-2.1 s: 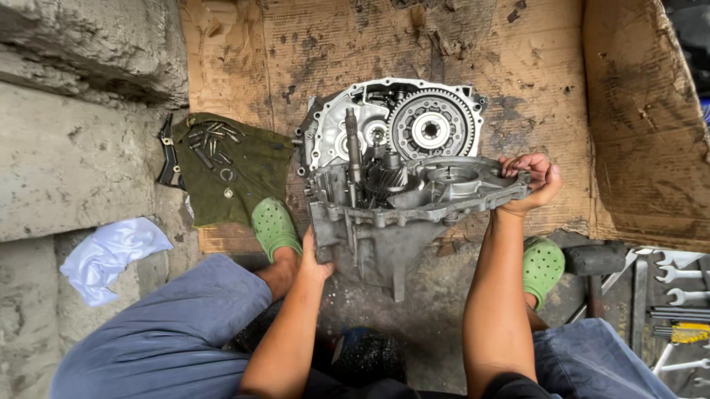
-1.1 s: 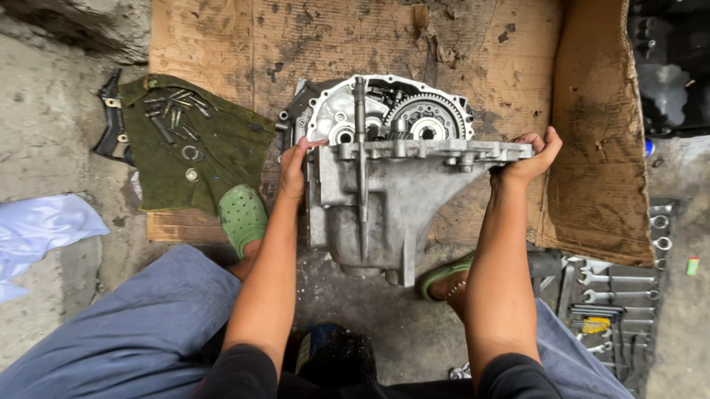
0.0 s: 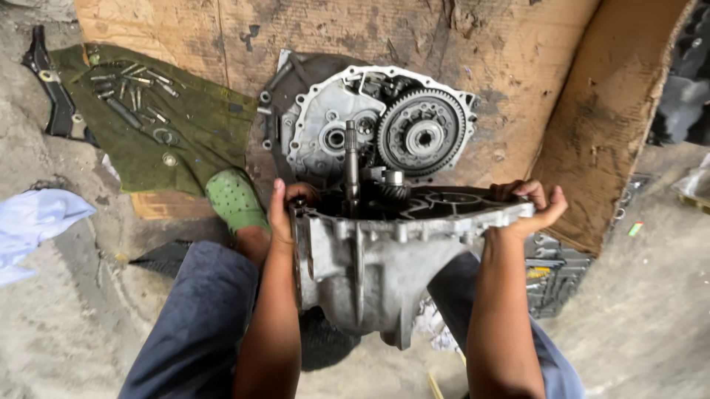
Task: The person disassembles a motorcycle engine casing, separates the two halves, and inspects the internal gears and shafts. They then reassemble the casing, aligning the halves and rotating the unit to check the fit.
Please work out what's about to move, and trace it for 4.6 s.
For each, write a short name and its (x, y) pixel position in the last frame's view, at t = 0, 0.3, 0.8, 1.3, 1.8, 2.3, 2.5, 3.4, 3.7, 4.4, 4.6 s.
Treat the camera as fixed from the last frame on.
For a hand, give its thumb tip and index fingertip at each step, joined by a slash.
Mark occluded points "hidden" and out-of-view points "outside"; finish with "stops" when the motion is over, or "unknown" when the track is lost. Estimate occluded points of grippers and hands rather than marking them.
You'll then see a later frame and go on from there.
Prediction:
silver domed casing half with shafts: (388, 257) (376, 266) (376, 237) (374, 229) (375, 219) (368, 185) (365, 174) (365, 162) (364, 161) (365, 156) (361, 153)
left hand: (276, 181)/(308, 198) (276, 182)/(301, 195) (273, 168)/(298, 170) (270, 164)/(297, 171) (281, 159)/(299, 169) (269, 137)/(290, 146) (277, 141)/(296, 147) (288, 138)/(299, 137) (285, 136)/(298, 134) (280, 127)/(301, 125) (279, 121)/(305, 121)
right hand: (562, 191)/(521, 198) (538, 189)/(513, 205) (518, 159)/(501, 178) (506, 153)/(474, 150) (495, 144)/(471, 146) (493, 128)/(467, 135) (487, 118)/(467, 135) (478, 93)/(465, 118) (479, 93)/(464, 121) (478, 97)/(457, 105) (477, 98)/(459, 103)

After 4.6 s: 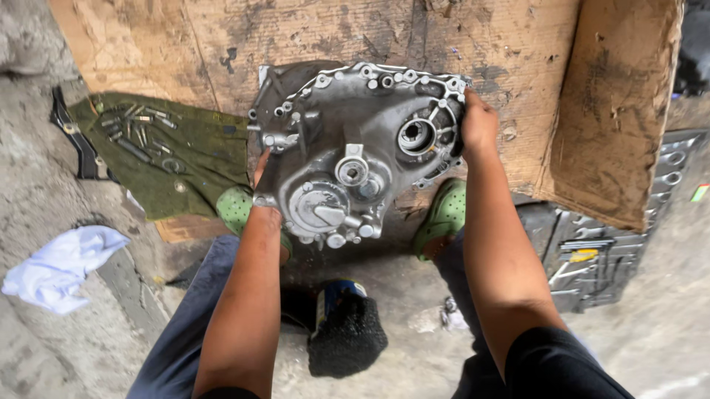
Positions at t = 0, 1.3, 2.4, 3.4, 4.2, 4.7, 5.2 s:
silver domed casing half with shafts: (355, 153) (348, 166) (354, 159) (357, 156) (358, 155) (368, 128) (369, 114)
left hand: (270, 135)/(296, 130) (280, 138)/(222, 123) (275, 141)/(242, 115) (274, 139)/(248, 112) (277, 131)/(253, 105) (270, 131)/(246, 112) (243, 115)/(231, 88)
right hand: (467, 75)/(451, 84) (309, 149)/(330, 92) (343, 123)/(352, 87) (350, 126)/(367, 93) (357, 129)/(377, 98) (344, 109)/(355, 76) (320, 109)/(331, 69)

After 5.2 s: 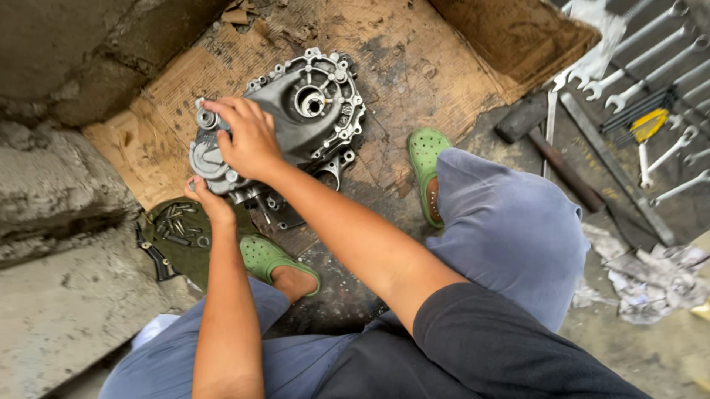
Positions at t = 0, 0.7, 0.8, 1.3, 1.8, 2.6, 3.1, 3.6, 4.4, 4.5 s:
left hand: (187, 164)/(184, 159) (243, 147)/(172, 139) (253, 155)/(173, 138) (263, 152)/(199, 129) (268, 163)/(207, 131) (271, 154)/(206, 134) (272, 150)/(207, 135) (274, 149)/(209, 134) (275, 154)/(215, 132) (276, 153)/(215, 132)
right hand: (220, 132)/(206, 104) (264, 131)/(269, 115) (273, 132)/(277, 118) (291, 138)/(302, 125) (298, 152)/(308, 136) (299, 141)/(307, 126) (300, 138)/(307, 125) (301, 135)/(308, 123) (308, 148)/(317, 134) (309, 145)/(317, 132)

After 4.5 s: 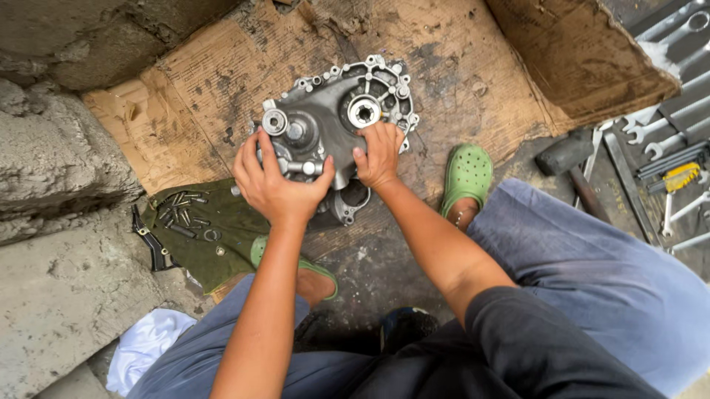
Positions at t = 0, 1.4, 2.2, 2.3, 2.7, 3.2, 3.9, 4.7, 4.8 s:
silver domed casing half with shafts: (327, 124) (321, 132) (309, 137) (297, 141) (301, 147) (299, 152) (327, 147) (326, 163) (328, 158)
left hand: (324, 157)/(264, 127) (327, 161)/(265, 133) (340, 149)/(272, 123) (337, 156)/(273, 125) (258, 146)/(261, 142) (253, 168)/(259, 165) (247, 184)/(256, 185) (241, 201)/(253, 202) (243, 201)/(253, 202)
right hand: (353, 149)/(359, 134) (355, 154)/(363, 138) (352, 97)/(337, 87) (334, 102)/(317, 79) (308, 134)/(313, 93) (307, 147)/(311, 101) (403, 78)/(406, 59) (415, 92)/(409, 81) (415, 94)/(408, 79)

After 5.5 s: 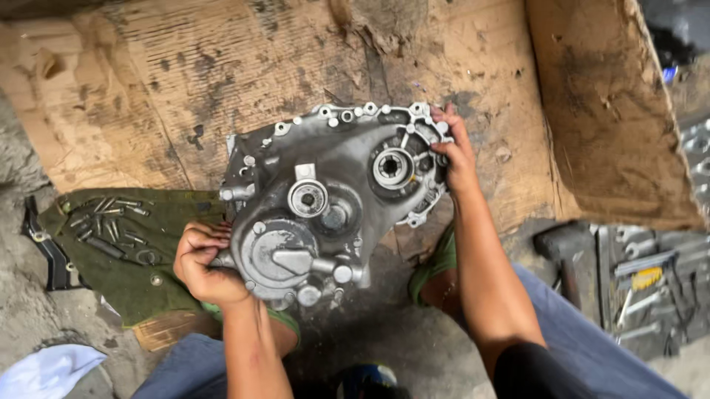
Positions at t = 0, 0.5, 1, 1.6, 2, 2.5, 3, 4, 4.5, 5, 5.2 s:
silver domed casing half with shafts: (327, 199) (321, 195) (309, 210) (309, 208) (316, 208) (321, 201) (326, 185) (323, 189) (327, 212) (326, 218) (326, 207)
casing half with large ring gear: (244, 153) (244, 153) (244, 153) (244, 153) (244, 153) (244, 153) (244, 153) (332, 229) (333, 249) (339, 251) (341, 251)
left hand: (207, 251)/(222, 248) (205, 235)/(221, 231) (231, 237)/(238, 241) (236, 238)/(239, 244) (237, 240)/(242, 243) (242, 235)/(246, 239) (225, 210)/(237, 213) (225, 207)/(230, 223) (247, 256)/(254, 260) (240, 263)/(253, 262) (235, 242)/(248, 246)
right hand: (440, 149)/(436, 123) (445, 133)/(447, 120) (316, 163)/(313, 162) (321, 174)/(323, 165) (323, 168)/(322, 161) (325, 153)/(321, 147) (372, 217)/(371, 221) (317, 272)/(341, 233) (345, 245)/(354, 242) (354, 243)/(363, 240) (353, 249)/(364, 242)

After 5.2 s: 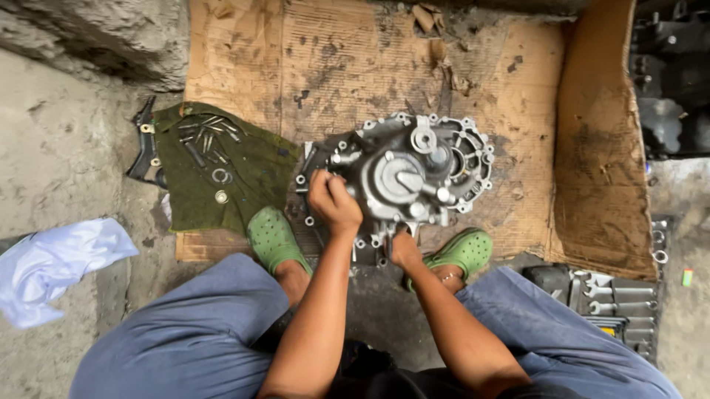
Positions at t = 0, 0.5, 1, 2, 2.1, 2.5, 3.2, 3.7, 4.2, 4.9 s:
silver domed casing half with shafts: (410, 172) (405, 96) (361, 94) (370, 105) (364, 112) (342, 130) (289, 99) (346, 128) (348, 109) (368, 103)
casing half with large ring gear: (372, 235) (403, 201) (412, 187) (427, 190) (428, 190) (457, 174) (437, 159) (451, 173) (434, 178) (418, 180)
left hand: (334, 175)/(337, 185) (329, 47)/(335, 65) (282, 66)/(285, 81) (286, 93)/(290, 105) (283, 98)/(291, 110) (261, 117)/(277, 127) (217, 81)/(232, 85) (259, 115)/(272, 120) (263, 95)/(269, 108) (288, 91)/(295, 106)
right hand: (382, 236)/(390, 236) (408, 202)/(414, 209) (435, 174)/(438, 183) (451, 190)/(455, 186) (452, 195)/(456, 193) (452, 205)/(456, 202) (431, 184)/(437, 185) (445, 207)/(449, 206) (445, 197)/(449, 197) (449, 195)/(450, 195)

